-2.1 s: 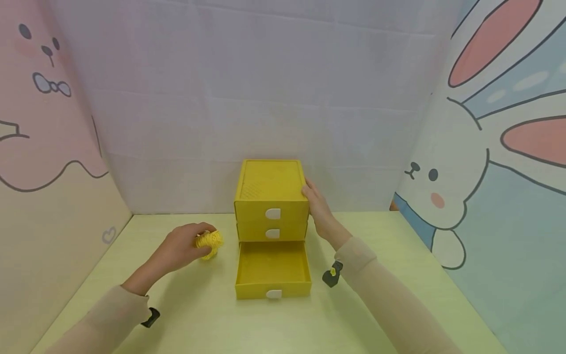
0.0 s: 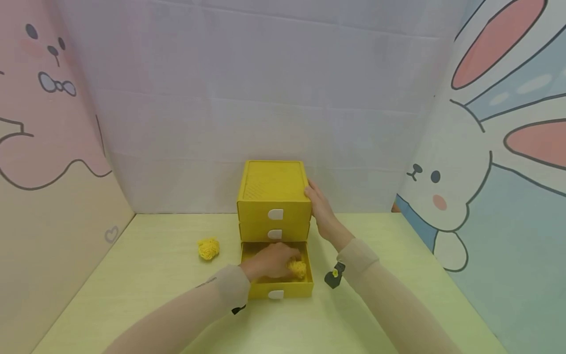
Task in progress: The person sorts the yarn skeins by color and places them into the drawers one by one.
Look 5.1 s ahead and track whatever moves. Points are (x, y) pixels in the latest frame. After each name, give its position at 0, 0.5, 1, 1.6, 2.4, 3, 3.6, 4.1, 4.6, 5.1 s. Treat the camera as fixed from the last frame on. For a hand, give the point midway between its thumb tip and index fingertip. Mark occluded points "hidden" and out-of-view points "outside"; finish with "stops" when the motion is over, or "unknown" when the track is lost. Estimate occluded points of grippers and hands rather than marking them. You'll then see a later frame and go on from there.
round yellow yarn skein: (209, 249) (209, 249) (209, 249) (209, 249) (209, 249) (209, 248) (210, 250) (214, 252) (226, 252) (251, 257)
left hand: (299, 271) (294, 266) (278, 254) (249, 243) (218, 241) (210, 245) (211, 251) (215, 254) (230, 255) (251, 258)

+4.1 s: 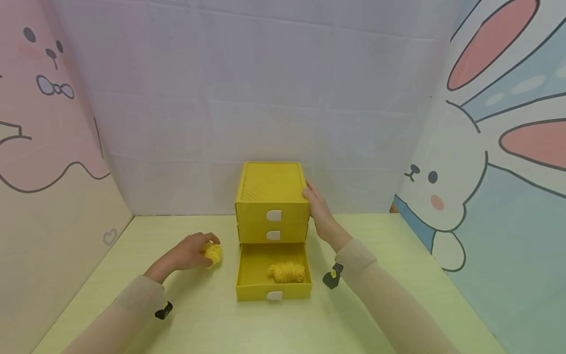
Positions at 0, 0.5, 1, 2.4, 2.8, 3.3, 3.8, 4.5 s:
round yellow yarn skein: (212, 254) (224, 253) (249, 258) (262, 271) (256, 262) stops
left hand: (214, 255) (228, 256) (250, 259) (263, 274) (265, 262) (268, 270) (273, 289) (276, 307)

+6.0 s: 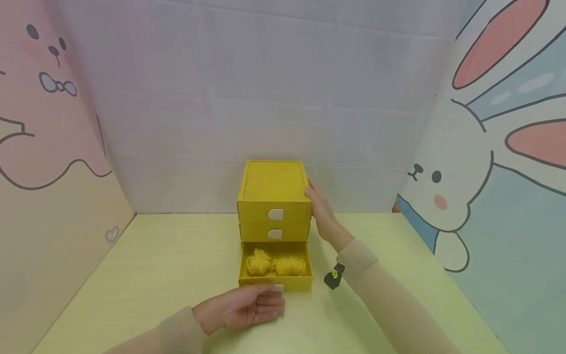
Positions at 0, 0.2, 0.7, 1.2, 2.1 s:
yellow drawer with white handle: (276, 267) (275, 265) (275, 258) (275, 253) (274, 250)
left hand: (277, 291) (277, 288) (276, 278) (276, 269) (276, 259)

